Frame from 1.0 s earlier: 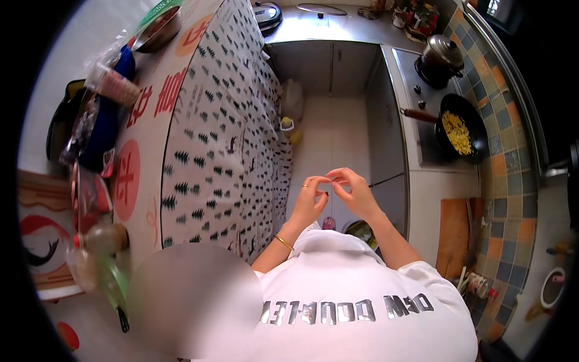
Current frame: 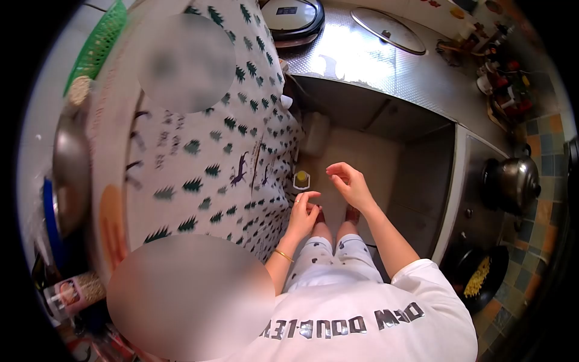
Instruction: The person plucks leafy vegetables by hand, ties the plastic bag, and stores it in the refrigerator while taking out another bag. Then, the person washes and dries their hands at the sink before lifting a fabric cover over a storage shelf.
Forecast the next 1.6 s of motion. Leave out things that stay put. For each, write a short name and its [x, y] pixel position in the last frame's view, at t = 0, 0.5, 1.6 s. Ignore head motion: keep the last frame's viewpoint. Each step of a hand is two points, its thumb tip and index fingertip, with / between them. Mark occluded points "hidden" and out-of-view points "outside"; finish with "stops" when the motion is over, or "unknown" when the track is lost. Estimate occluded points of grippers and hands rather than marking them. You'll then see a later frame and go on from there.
white fabric cover with tree print: [271, 167] [271, 167] [246, 160]
left hand: [315, 207]/[318, 196] [300, 159]/[298, 150] [289, 171]/[277, 168]
right hand: [334, 176]/[331, 170] [308, 137]/[310, 122] [298, 142]/[289, 132]

